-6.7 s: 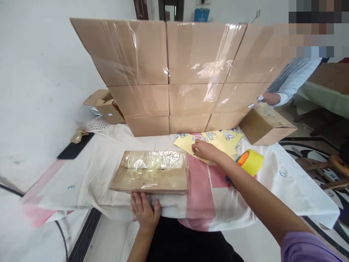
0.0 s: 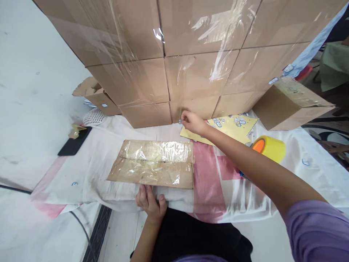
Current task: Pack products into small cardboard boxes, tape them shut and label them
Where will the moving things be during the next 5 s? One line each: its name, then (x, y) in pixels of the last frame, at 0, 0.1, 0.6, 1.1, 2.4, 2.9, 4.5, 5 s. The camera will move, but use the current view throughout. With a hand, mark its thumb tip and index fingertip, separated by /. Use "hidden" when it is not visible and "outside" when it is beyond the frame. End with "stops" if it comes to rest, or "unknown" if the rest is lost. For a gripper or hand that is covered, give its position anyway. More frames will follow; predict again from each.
small blue-edged label sticker: hidden hidden hidden hidden hidden (196, 139) (193, 168) (179, 171)
right hand: (184, 122)/(181, 122) (186, 123)/(183, 121) (198, 124)/(195, 127) (202, 130)/(196, 129) (206, 134)/(201, 133) (203, 138)/(196, 136) (196, 174)/(195, 171) (188, 186)/(181, 169)

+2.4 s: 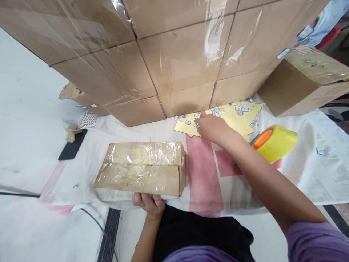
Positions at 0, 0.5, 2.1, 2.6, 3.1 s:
small taped cardboard box: (142, 170) (142, 170) hidden hidden (136, 165)
small blue-edged label sticker: hidden (191, 134) (185, 168) (170, 172) (170, 171)
right hand: (202, 128)/(197, 127) (198, 133)/(191, 131) (189, 175)/(186, 172) (181, 187)/(171, 171) (180, 189)/(168, 171)

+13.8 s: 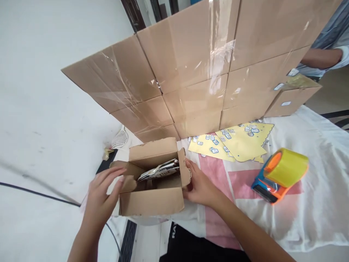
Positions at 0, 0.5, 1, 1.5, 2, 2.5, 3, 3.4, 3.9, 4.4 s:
small cardboard box with flaps: (154, 180) (159, 179) (180, 175) (182, 176) (181, 175) (179, 175) (179, 177) (178, 175) (176, 175) (175, 177)
left hand: (124, 179)/(128, 172) (141, 205)/(130, 181) (153, 170)/(145, 157) (178, 190)/(176, 174) (176, 192)/(178, 191) (166, 181)/(169, 182) (172, 194)/(177, 193) (175, 192)/(179, 193) (174, 194)/(177, 193) (169, 220)/(172, 215)
right hand: (180, 192)/(180, 158) (189, 171)/(185, 172) (207, 169)/(206, 151) (208, 166)/(201, 168) (209, 165)/(202, 167) (209, 168)/(200, 171) (202, 179)/(201, 178) (204, 175)/(202, 152) (281, 199)/(299, 189) (272, 170)/(275, 162)

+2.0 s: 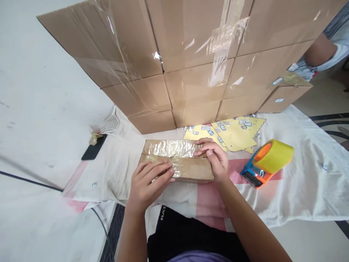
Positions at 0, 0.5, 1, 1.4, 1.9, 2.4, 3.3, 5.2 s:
orange and blue tape dispenser with yellow tape: (267, 162) (267, 162) (267, 162) (267, 162) (267, 162) (264, 163) (293, 227) (242, 217)
left hand: (171, 175)/(174, 174) (162, 164)/(166, 165) (168, 177)/(173, 175) (171, 175)/(174, 176) (169, 177)/(173, 176) (165, 199)/(168, 193) (268, 247)/(262, 238) outside
right hand: (207, 149)/(200, 151) (207, 152)/(198, 154) (199, 163)/(198, 161) (200, 160)/(200, 138) (271, 180)/(287, 172) (263, 158)/(264, 151) outside/(295, 210) (268, 202)/(267, 212)

